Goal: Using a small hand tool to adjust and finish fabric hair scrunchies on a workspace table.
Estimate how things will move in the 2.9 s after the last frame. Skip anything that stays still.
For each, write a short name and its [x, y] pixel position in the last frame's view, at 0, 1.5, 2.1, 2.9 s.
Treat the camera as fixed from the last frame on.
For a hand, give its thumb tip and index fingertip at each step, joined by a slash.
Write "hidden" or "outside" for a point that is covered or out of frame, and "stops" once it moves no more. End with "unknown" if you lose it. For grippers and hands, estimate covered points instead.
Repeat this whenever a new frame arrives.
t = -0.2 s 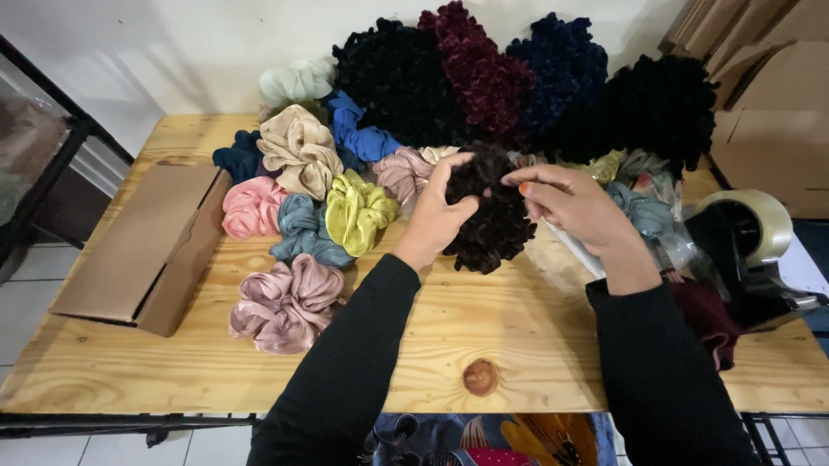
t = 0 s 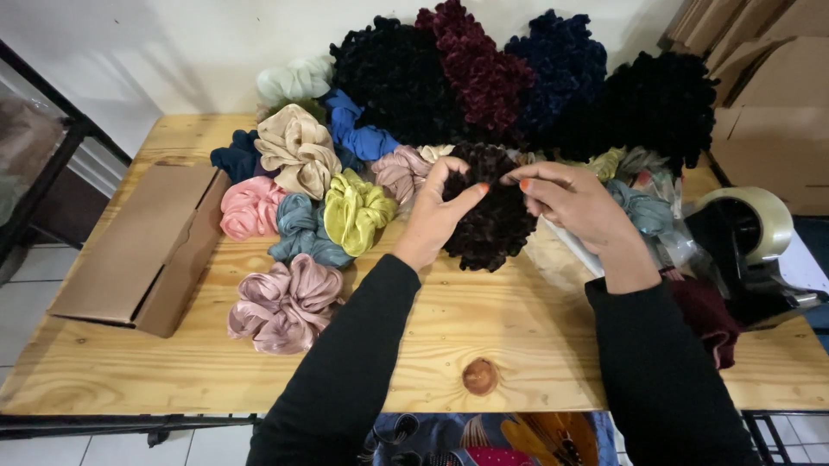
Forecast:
left hand: [480, 185]/[467, 169] [482, 198]/[467, 172] [471, 203]/[490, 191] [493, 205]/[476, 202]
right hand: [523, 180]/[508, 174] [523, 186]/[510, 181] [537, 180]/[519, 173] [513, 194]/[503, 184]

